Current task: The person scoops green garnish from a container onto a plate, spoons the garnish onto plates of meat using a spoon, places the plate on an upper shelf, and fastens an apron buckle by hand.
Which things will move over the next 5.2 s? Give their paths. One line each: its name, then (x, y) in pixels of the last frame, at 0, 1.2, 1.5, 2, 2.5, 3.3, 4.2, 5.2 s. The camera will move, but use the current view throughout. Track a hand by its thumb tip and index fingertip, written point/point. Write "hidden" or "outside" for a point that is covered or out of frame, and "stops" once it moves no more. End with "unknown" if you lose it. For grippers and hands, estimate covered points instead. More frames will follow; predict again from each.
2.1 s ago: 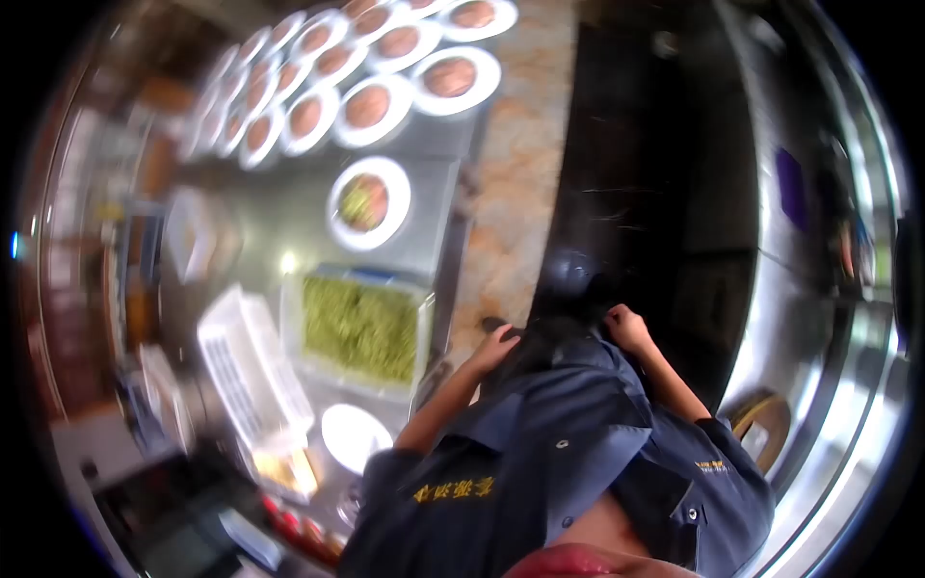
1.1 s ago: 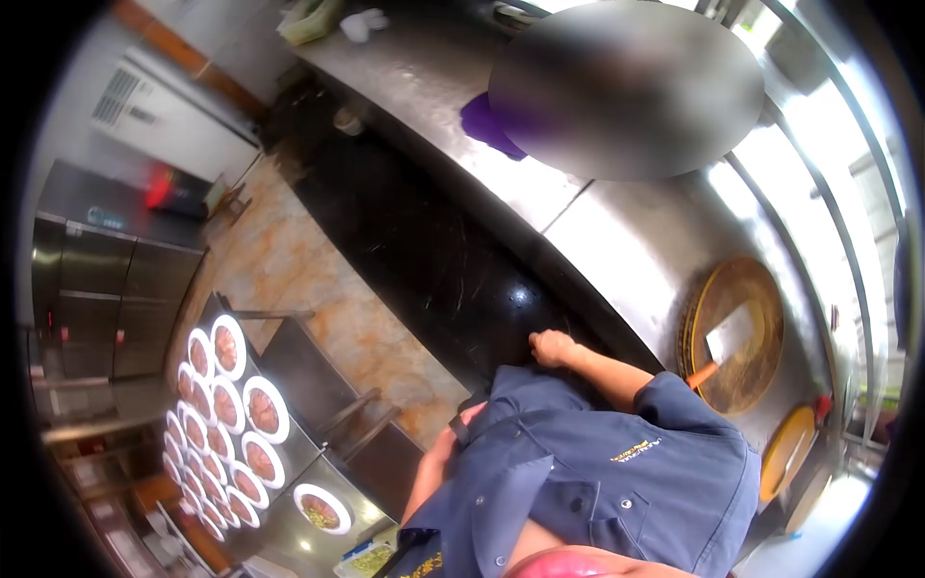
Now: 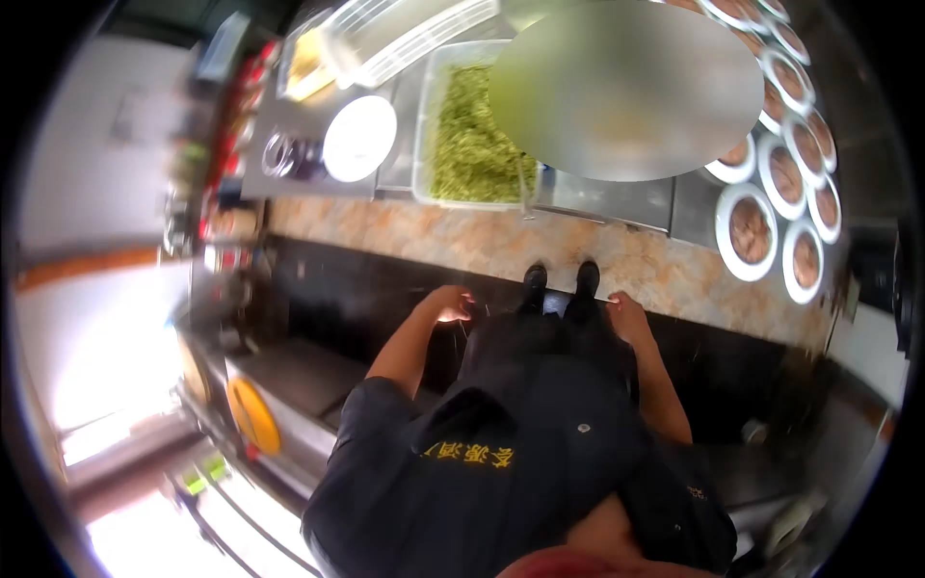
white deep plate: (360, 137) (360, 137) (360, 137) (355, 130) (344, 121) (603, 89) (594, 99) (409, 139)
long metal spoon: (522, 191) (489, 120) (500, 103) (501, 110) (498, 110) (713, 108) (752, 131) (515, 80)
left hand: (468, 320)/(469, 303) (402, 150)/(425, 153) (360, 152)/(379, 155) (347, 152)/(352, 148) (323, 155)/(331, 143) (563, 95)/(572, 89) (561, 116)/(563, 105) (388, 174)/(394, 160)
right hand: (609, 305)/(612, 298) (477, 123)/(485, 135) (493, 110)/(504, 119) (494, 114)/(497, 118) (498, 114)/(498, 114) (725, 130)/(721, 121) (757, 148)/(756, 140) (525, 90)/(525, 86)

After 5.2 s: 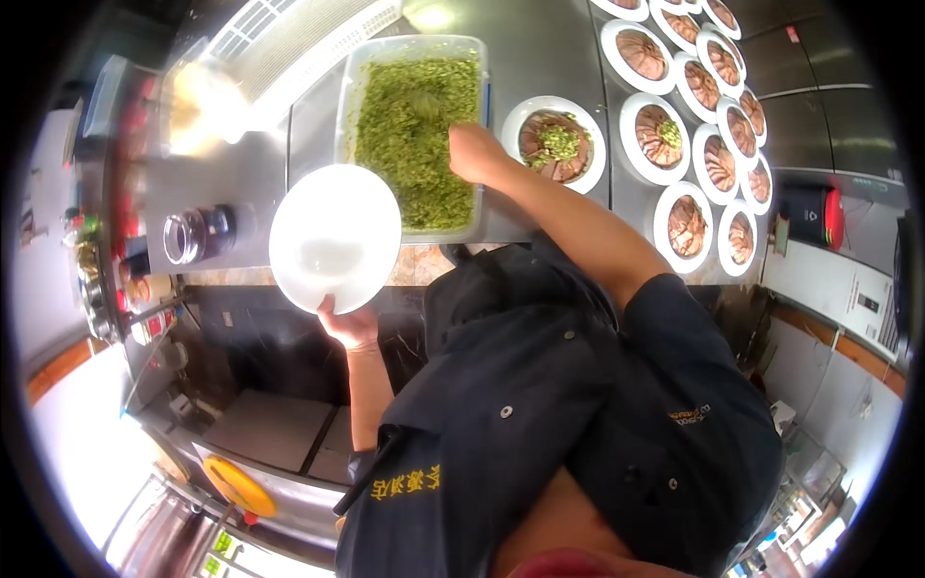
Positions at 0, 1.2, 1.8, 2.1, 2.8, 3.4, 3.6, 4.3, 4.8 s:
white deep plate: (335, 238) (658, 134) (698, 144) (695, 140) (695, 135) (688, 144) (667, 147) (323, 225) (322, 199)
long metal spoon: (441, 121) (765, 169) (768, 174) (772, 176) (778, 146) (779, 142) (782, 143) (447, 109) (445, 130)
left hand: (327, 295)/(323, 262) (630, 157)/(623, 136) (681, 167)/(670, 147) (677, 160)/(667, 143) (677, 157)/(666, 138) (668, 173)/(654, 155) (647, 186)/(627, 161) (318, 286)/(313, 253) (313, 254)/(312, 226)
right hand: (459, 142)/(458, 133) (766, 196)/(761, 184) (763, 194)/(763, 186) (768, 194)/(768, 185) (772, 161)/(774, 155) (772, 160)/(778, 154) (780, 163)/(779, 157) (462, 138)/(464, 133) (485, 148)/(472, 139)

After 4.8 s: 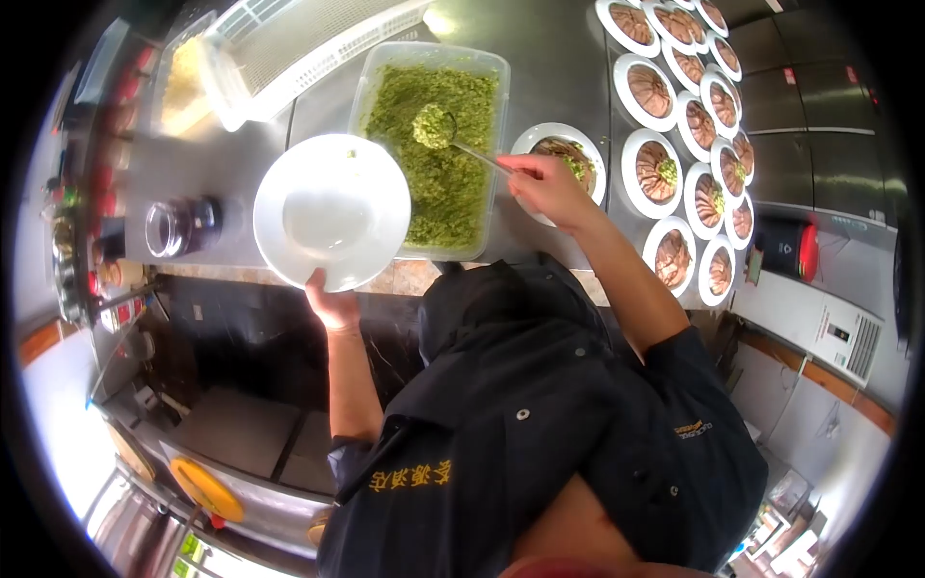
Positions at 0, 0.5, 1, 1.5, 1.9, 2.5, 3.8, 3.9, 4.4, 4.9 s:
white deep plate: (332, 212) (592, 154) (684, 216) (663, 173) (619, 128) (623, 122) (543, 187) (486, 188) (326, 242) (422, 122)
long metal spoon: (474, 153) (671, 207) (711, 264) (736, 184) (700, 97) (700, 89) (707, 111) (656, 103) (439, 179) (527, 131)
left hand: (317, 271)/(315, 239) (551, 170)/(555, 153) (659, 221)/(662, 206) (640, 194)/(636, 174) (600, 154)/(590, 134) (610, 145)/(602, 129) (548, 249)/(518, 216) (487, 258)/(461, 216) (320, 305)/(315, 270) (391, 179)/(389, 151)
right hand: (514, 179)/(499, 166) (677, 264)/(673, 241) (717, 301)/(712, 281) (743, 228)/(732, 211) (704, 114)/(696, 112) (705, 109)/(700, 103) (711, 144)/(710, 129) (673, 153)/(665, 136) (459, 196)/(454, 206) (577, 175)/(552, 159)

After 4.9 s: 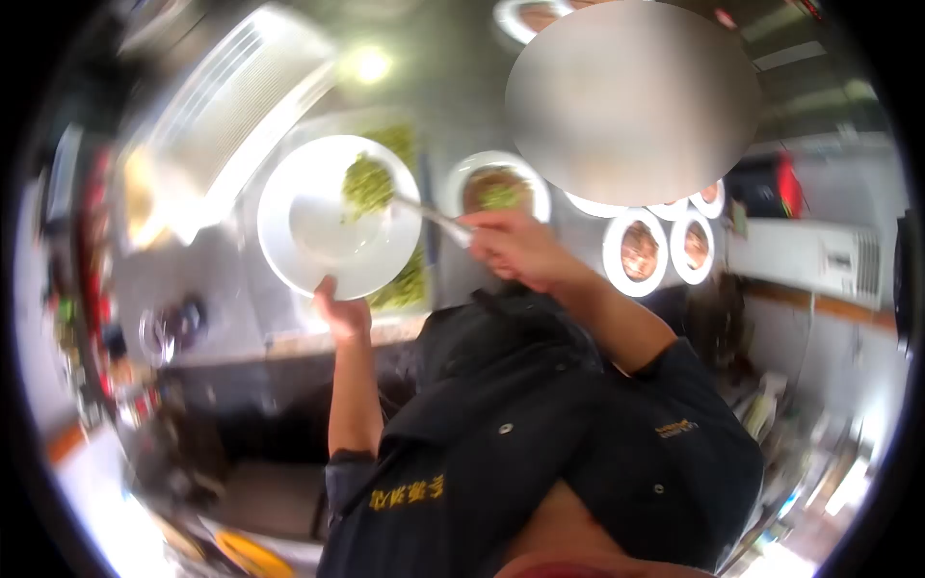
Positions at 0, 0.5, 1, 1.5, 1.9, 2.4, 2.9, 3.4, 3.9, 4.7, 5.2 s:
white deep plate: (340, 217) (630, 89) (645, 110) (640, 110) (638, 111) (632, 114) (628, 117) (606, 126) (322, 222) (288, 245) (566, 76)
long metal spoon: (421, 211) (701, 95) (705, 73) (704, 73) (719, 80) (728, 111) (731, 112) (747, 107) (475, 128) (404, 206) (619, 84)
left hand: (324, 279)/(321, 249) (610, 103)/(603, 89) (647, 128)/(633, 116) (650, 127)/(631, 115) (647, 126)/(628, 116) (642, 131)/(623, 119) (638, 137)/(621, 124) (607, 145)/(595, 133) (304, 295)/(298, 253) (275, 300)/(275, 278) (531, 91)/(533, 81)
right hand: (476, 241)/(454, 228) (717, 126)/(706, 117) (706, 84)/(701, 83) (707, 86)/(702, 84) (722, 90)/(719, 87) (730, 121)/(727, 119) (727, 126)/(727, 124) (744, 121)/(744, 117) (526, 161)/(510, 146) (460, 215)/(444, 211) (650, 111)/(632, 102)

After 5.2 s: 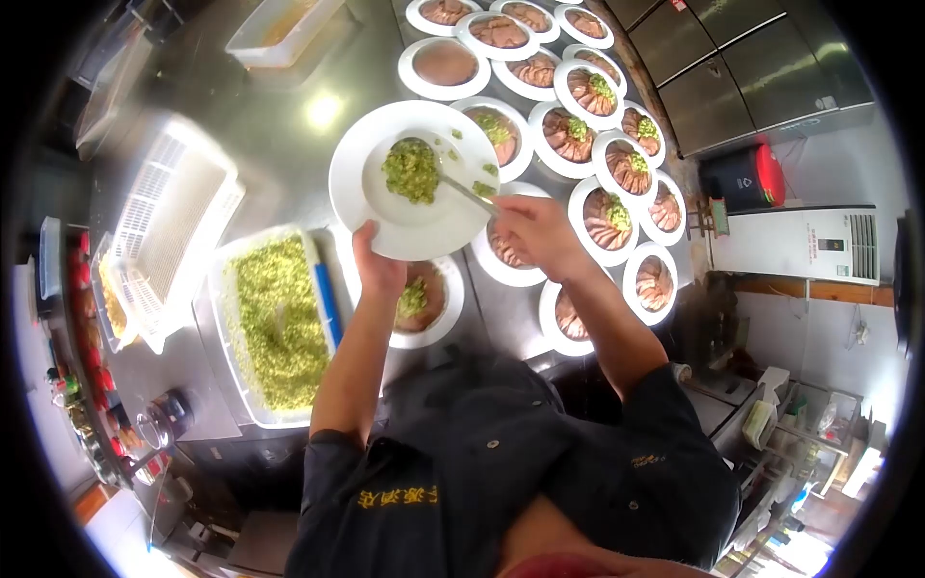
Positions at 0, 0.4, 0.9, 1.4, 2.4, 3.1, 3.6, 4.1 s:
white deep plate: (413, 181) (446, 116) (377, 125) (376, 132) (378, 124) (217, 406) (232, 410) (466, 316)
long metal spoon: (460, 189) (515, 64) (476, 44) (479, 40) (532, 12) (279, 291) (291, 354) (556, 385)
left hand: (365, 222)/(379, 198) (425, 149)/(423, 134) (362, 157)/(363, 148) (357, 166)/(360, 156) (355, 156)/(360, 147) (214, 469)/(207, 441) (235, 458)/(232, 437) (416, 374)/(422, 336)
right hand: (501, 218)/(485, 205) (551, 79)/(538, 76) (489, 58)/(488, 56) (494, 53)/(488, 50) (539, 26)/(539, 21) (308, 303)/(304, 296) (321, 352)/(315, 350) (587, 406)/(565, 391)

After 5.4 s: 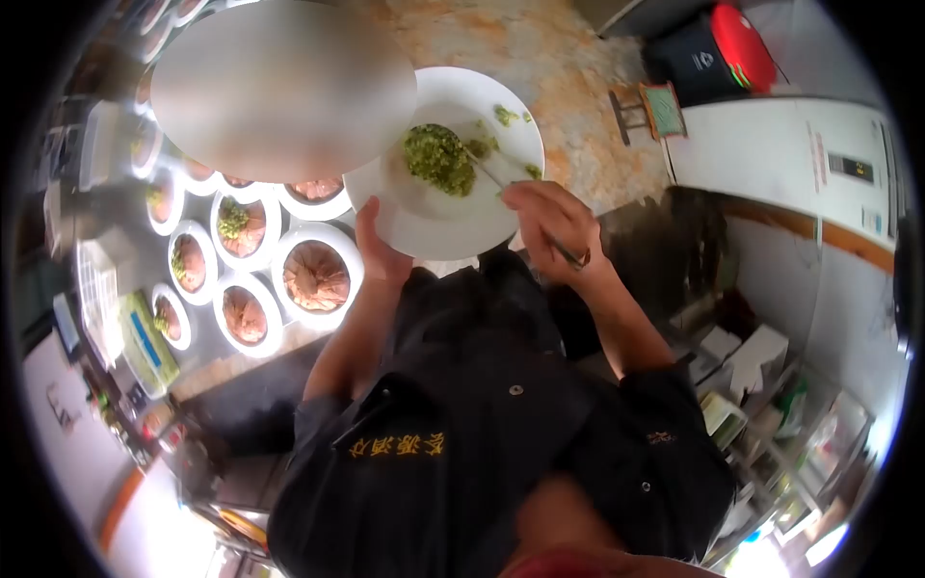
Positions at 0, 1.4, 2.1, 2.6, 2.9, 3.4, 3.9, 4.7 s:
white deep plate: (445, 165) (299, 11) outside outside outside outside outside (292, 4)
long metal spoon: (491, 178) outside outside outside outside outside outside outside
left hand: (369, 204)/(394, 180) (285, 46)/(289, 44) outside outside outside outside outside (310, 2)/(308, 26)
right hand: (528, 204)/(517, 193) outside outside outside outside outside outside outside

